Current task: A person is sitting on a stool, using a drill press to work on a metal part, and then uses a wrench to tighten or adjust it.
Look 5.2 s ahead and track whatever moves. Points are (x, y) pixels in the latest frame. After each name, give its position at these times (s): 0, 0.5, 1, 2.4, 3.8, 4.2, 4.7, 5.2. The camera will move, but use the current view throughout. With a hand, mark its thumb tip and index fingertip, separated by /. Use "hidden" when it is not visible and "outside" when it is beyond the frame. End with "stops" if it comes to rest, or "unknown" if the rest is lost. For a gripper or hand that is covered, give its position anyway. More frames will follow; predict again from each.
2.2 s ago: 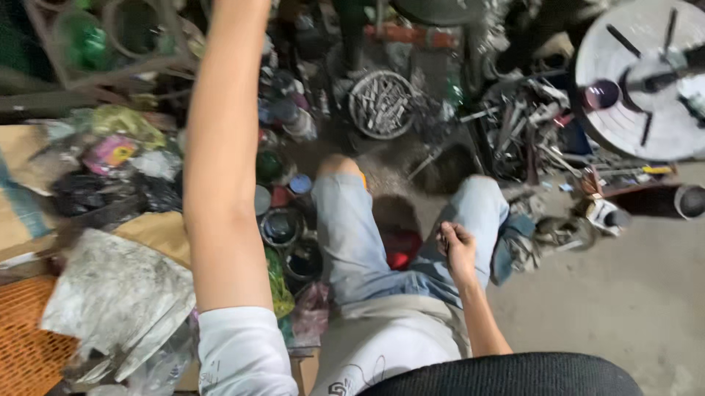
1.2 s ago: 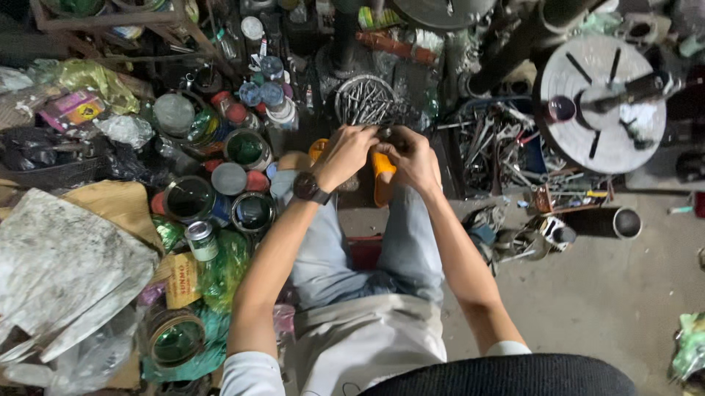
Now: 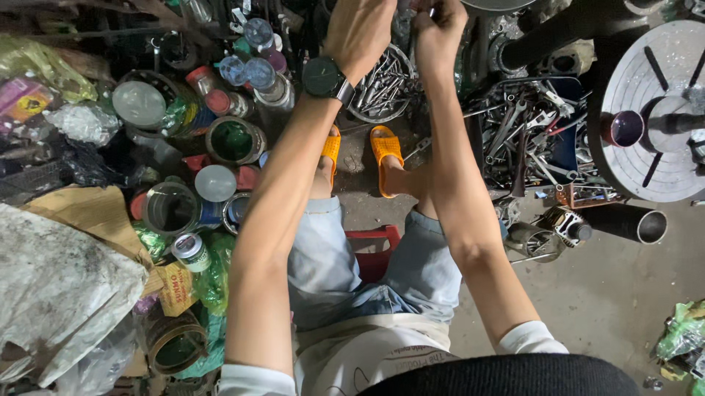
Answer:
metal connecting rod: hidden hidden hidden hidden (370, 194) (347, 184) (347, 164) (360, 120)
grey-brown sandpaper strip: hidden hidden (398, 53) (460, 202) (417, 201) (412, 192) (406, 156) (463, 83)
right hand: (414, 21)/(418, 12) (417, 4)/(435, 10) (387, 65)/(388, 52) (453, 214)/(459, 212) (448, 225)/(458, 225) (455, 214)/(458, 208) (442, 196)/(445, 183) (431, 101)/(439, 106)

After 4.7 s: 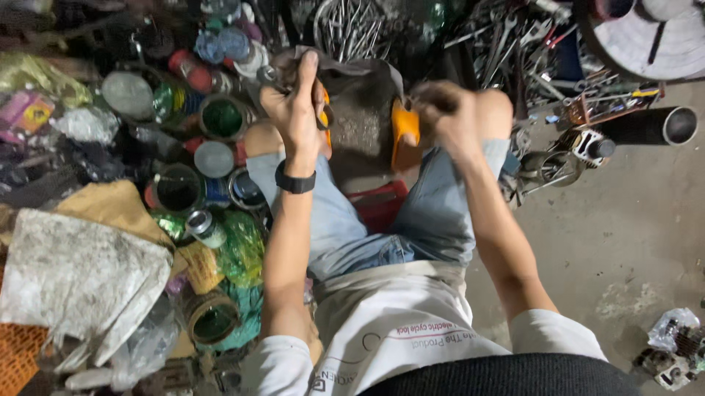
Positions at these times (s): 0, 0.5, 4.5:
metal connecting rod: (291, 77) (315, 49) hidden
grey-brown sandpaper strip: (358, 66) outside hidden
left hand: (313, 63)/(317, 77) (334, 42)/(334, 62) unknown
right hand: (413, 110)/(413, 95) (378, 7)/(388, 10) unknown

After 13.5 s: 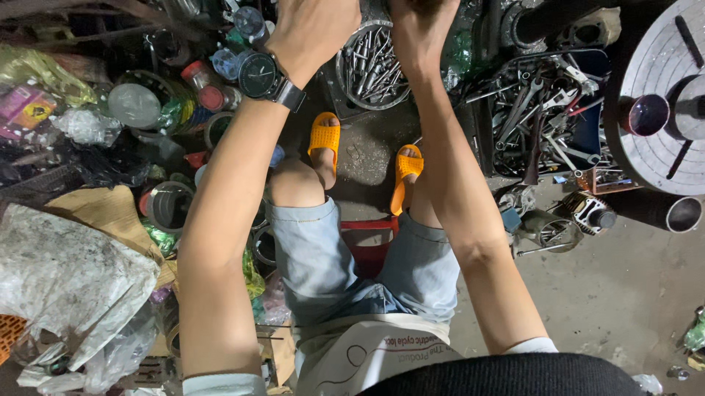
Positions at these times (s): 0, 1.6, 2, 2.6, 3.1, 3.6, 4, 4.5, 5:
metal connecting rod: hidden hidden (333, 264) (348, 323) (364, 289) (370, 289) (369, 284) (380, 267) (378, 267)
small steel pin: hidden hidden hidden (389, 246) (409, 296) (394, 291) (390, 284) (399, 269) (403, 270)
right hand: outside/(413, 14) (427, 10)/(428, 27) (390, 215)/(390, 212) (394, 259)/(394, 250) (415, 315)/(423, 300) (396, 302)/(398, 294) (394, 296)/(396, 287) (398, 282)/(403, 273) (391, 278)/(403, 273)

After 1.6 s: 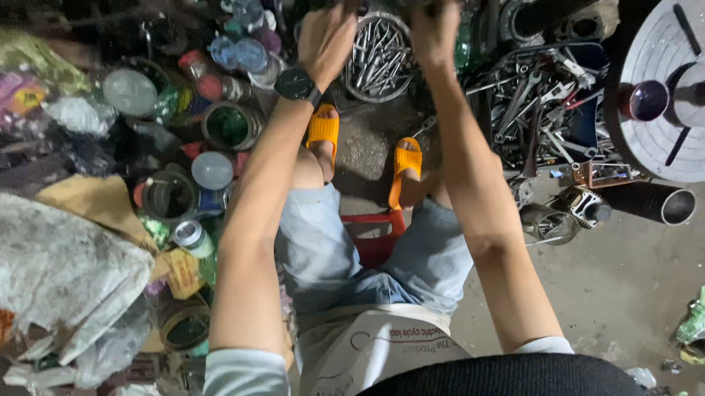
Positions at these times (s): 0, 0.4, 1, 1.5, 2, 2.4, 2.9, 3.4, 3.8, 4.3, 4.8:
metal connecting rod: hidden (335, 234) (350, 296) (365, 265) (372, 265) (371, 260) (381, 245) (378, 247) (366, 249) (394, 256) (396, 258)
small steel pin: hidden hidden (388, 230) (411, 271) (396, 265) (393, 259) (401, 245) (405, 248) (460, 226) (427, 258) (417, 255)
left hand: (348, 24)/(346, 39) (339, 219)/(354, 251) (357, 305)/(379, 303) (363, 265)/(383, 254) (372, 266)/(390, 253) (371, 264)/(389, 251) (385, 249)/(394, 234) (376, 247)/(384, 266) (348, 235)/(360, 222) (390, 251)/(411, 241) (394, 255)/(414, 245)
right hand: outside/(430, 1) (389, 200)/(389, 196) (393, 243)/(394, 234) (417, 290)/(425, 275) (399, 276)/(401, 268) (396, 271)/(399, 262) (400, 258)/(405, 249) (392, 257)/(404, 252) (453, 234)/(456, 227) (428, 273)/(438, 261) (417, 265)/(420, 254)

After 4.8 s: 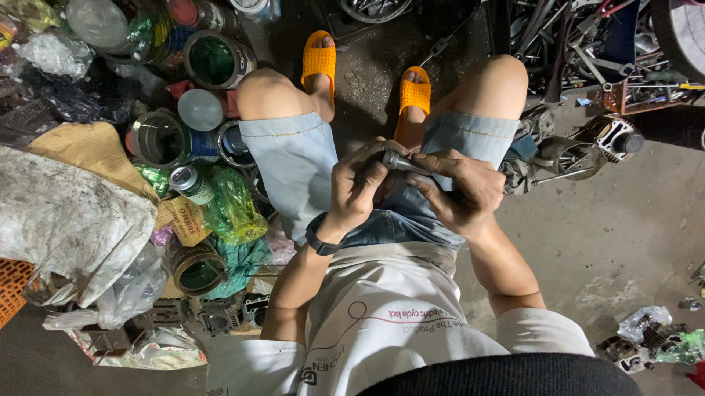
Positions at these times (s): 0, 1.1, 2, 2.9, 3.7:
metal connecting rod: (388, 171) (323, 161) (340, 193) (349, 185) (359, 178)
left hand: (384, 165)/(408, 156) (273, 147)/(307, 145) (307, 166)/(336, 153) (329, 182)/(349, 175) (338, 186)/(358, 180)
right hand: (412, 178)/(416, 164) (517, 171)/(516, 186) (395, 242)/(388, 239) (377, 192)/(372, 201) (394, 176)/(392, 164)

